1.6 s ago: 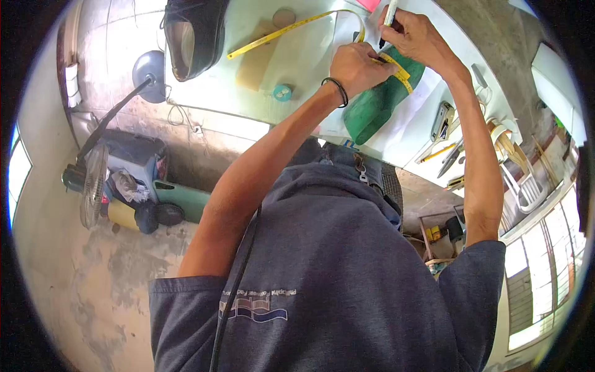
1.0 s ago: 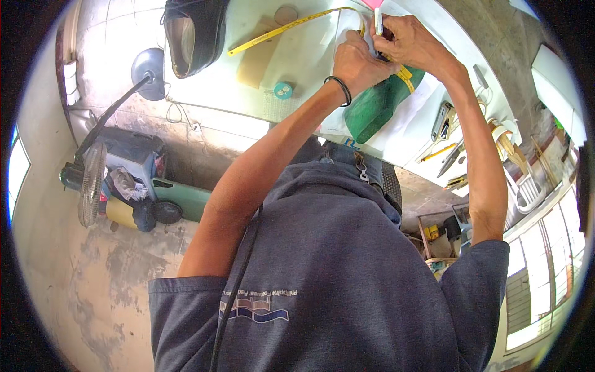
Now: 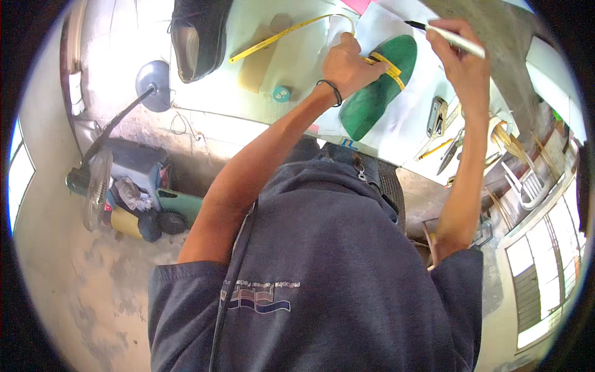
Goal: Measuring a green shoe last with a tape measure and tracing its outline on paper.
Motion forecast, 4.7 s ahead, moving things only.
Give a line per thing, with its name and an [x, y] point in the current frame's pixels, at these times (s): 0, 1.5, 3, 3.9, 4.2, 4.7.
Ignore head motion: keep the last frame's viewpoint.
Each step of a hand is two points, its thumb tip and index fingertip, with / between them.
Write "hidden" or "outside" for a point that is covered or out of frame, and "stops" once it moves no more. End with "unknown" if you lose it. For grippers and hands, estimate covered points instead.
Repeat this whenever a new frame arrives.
green shoe last: [377, 89] [424, 113] stops
yellow tape measure: [350, 21] [366, 31] stops
white marker pen: [450, 38] [442, 154] [395, 224] [490, 215] [483, 216] [468, 215]
black marker cap: hidden [435, 120] [435, 120] [450, 189] [451, 146] [451, 165]
left hand: [385, 70]/[351, 48] [352, 168]/[355, 162] [419, 137]/[426, 132] [464, 179]/[454, 178] [451, 137]/[453, 130] [453, 149]/[453, 144]
right hand: [431, 32]/[431, 28] [437, 149]/[431, 145] [399, 218]/[398, 207] [489, 220]/[494, 199] [488, 221]/[488, 198] [471, 210]/[468, 191]

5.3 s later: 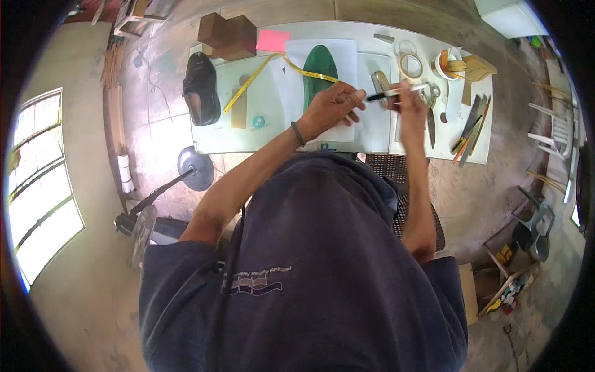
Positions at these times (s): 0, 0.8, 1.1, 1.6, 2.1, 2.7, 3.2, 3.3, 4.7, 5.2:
green shoe last: [320, 74] [324, 85] [310, 88] [298, 90] [298, 90] [298, 90] [298, 90] [305, 86] [303, 100] [295, 99]
yellow tape measure: [282, 56] [300, 66] [383, 66] [315, 137] [299, 105] [300, 105] [445, 140] [449, 175] [311, 102] [314, 95]
black marker cap: [375, 97] [408, 112] stops
left hand: [358, 95]/[354, 97] [329, 104]/[310, 92] [315, 107]/[298, 95] [345, 128]/[350, 98] [228, 107]/[232, 108] [210, 100]/[213, 102] [296, 101]/[281, 84] [319, 106]/[293, 90] [311, 118]/[312, 103] [293, 93]/[310, 101]
right hand: [403, 86]/[393, 92] [342, 80]/[344, 75] [431, 40]/[428, 44] [381, 156]/[386, 159] [443, 130]/[444, 136] [451, 139]/[452, 146] unknown

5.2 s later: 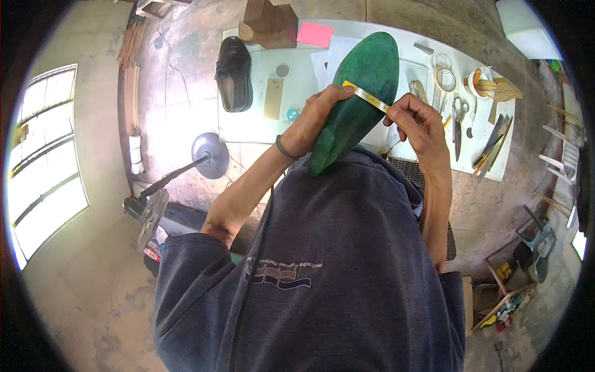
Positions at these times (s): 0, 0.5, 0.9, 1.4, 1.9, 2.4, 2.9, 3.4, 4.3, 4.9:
green shoe last: [357, 100] [348, 95] [359, 100] [356, 115] [381, 122] [379, 139] [362, 167] [373, 189] [344, 293] [338, 290]
yellow tape measure: [372, 99] [379, 92] [388, 85] [378, 92] [360, 109] [366, 131] [371, 175] [391, 150] [357, 273] [356, 273]
left hand: [345, 93]/[355, 102] [321, 62]/[359, 75] [329, 60]/[363, 73] [343, 80]/[387, 114] [353, 114]/[369, 138] [355, 95]/[402, 119] [377, 167]/[366, 151] [375, 198]/[373, 168] [323, 276]/[337, 257] [324, 273]/[334, 252]
right hand: [390, 110]/[388, 117] [421, 123]/[416, 125] [434, 109]/[426, 116] [416, 103]/[414, 110] [398, 109]/[390, 113] [390, 112]/[381, 107] [400, 106]/[381, 126] [401, 136]/[385, 149] [367, 275]/[358, 274] [365, 275]/[356, 276]

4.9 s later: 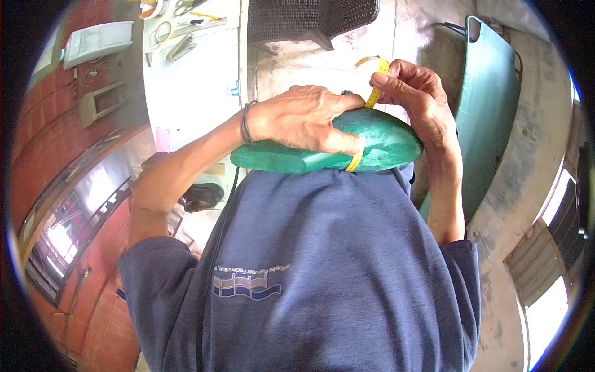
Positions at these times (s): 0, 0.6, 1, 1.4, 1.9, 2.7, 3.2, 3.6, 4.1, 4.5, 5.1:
green shoe last: [339, 147] [319, 133] [320, 134] [320, 136] [320, 115] [280, 101] [278, 110] [280, 116] [278, 113] [276, 112] [279, 97]
yellow tape measure: [376, 91] [357, 119] [356, 120] [353, 123] [340, 86] [265, 87] [257, 97] [257, 100] [264, 93] [261, 92] [265, 82]
left hand: [356, 149]/[348, 122] [345, 124]/[360, 99] [344, 125]/[357, 95] [338, 127]/[353, 97] [335, 100]/[333, 68] [270, 102]/[256, 77] [262, 112]/[252, 87] [261, 117]/[226, 86] [255, 119]/[222, 90] [255, 114]/[221, 86] [276, 99]/[229, 71]
right hand: [374, 77]/[381, 91] [365, 166]/[369, 156] [364, 164]/[366, 155] [360, 168]/[362, 158] [361, 123]/[362, 115] [313, 66]/[305, 67] [294, 74]/[293, 80] [298, 72]/[292, 75] [315, 94]/[300, 65] [301, 99]/[280, 68] [298, 70]/[326, 97]

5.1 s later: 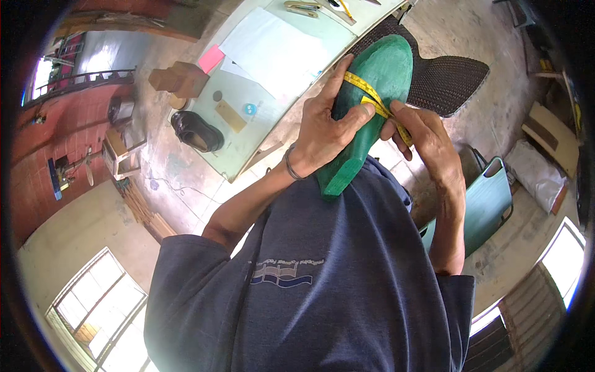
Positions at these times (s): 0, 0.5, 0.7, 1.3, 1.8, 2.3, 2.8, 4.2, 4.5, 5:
green shoe last: [368, 107] [365, 111] [363, 109] [362, 110] [362, 111] [360, 115] [350, 113] [354, 112] [363, 144] [383, 158]
yellow tape measure: [368, 90] [366, 89] [364, 88] [363, 88] [364, 89] [363, 91] [364, 79] [372, 92] [381, 126] [397, 155]
left hand: [368, 107]/[349, 60] [368, 104]/[345, 61] [365, 100]/[341, 61] [364, 101]/[344, 64] [362, 103]/[346, 68] [363, 107]/[344, 60] [342, 93]/[348, 65] [356, 101]/[355, 64] [370, 149]/[376, 99] [381, 180]/[371, 142]
right hand: [399, 103]/[392, 133] [394, 109]/[391, 124] [387, 107]/[386, 119] [386, 106]/[386, 120] [389, 106]/[389, 119] [390, 108]/[389, 120] [389, 85]/[394, 101] [393, 138]/[392, 139] [393, 146]/[384, 155] [405, 185]/[398, 186]

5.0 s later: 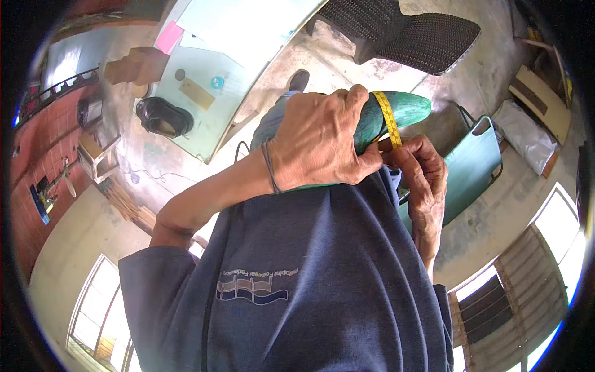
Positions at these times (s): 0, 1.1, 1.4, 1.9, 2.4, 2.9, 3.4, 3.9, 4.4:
green shoe last: [372, 121] [335, 94] [329, 91] [328, 87] [326, 59] [321, 66] [319, 65] [320, 68] [322, 70]
yellow tape measure: [389, 117] [351, 67] [344, 62] [337, 59] [324, 31] [310, 39] [308, 38] [310, 39] [315, 41]
left hand: [372, 146]/[356, 103] [347, 86]/[339, 66] [342, 81]/[333, 63] [332, 78]/[326, 63] [326, 46]/[318, 39] [315, 57]/[309, 42] [314, 56]/[304, 42] [316, 58]/[293, 21] [314, 57]/[298, 22]
right hand: [400, 151]/[392, 153] [373, 95]/[363, 110] [367, 88]/[358, 104] [357, 85]/[353, 99] [356, 44]/[363, 60] [345, 52]/[353, 65] [342, 52]/[351, 63] [344, 53]/[355, 66] [351, 53]/[356, 66]

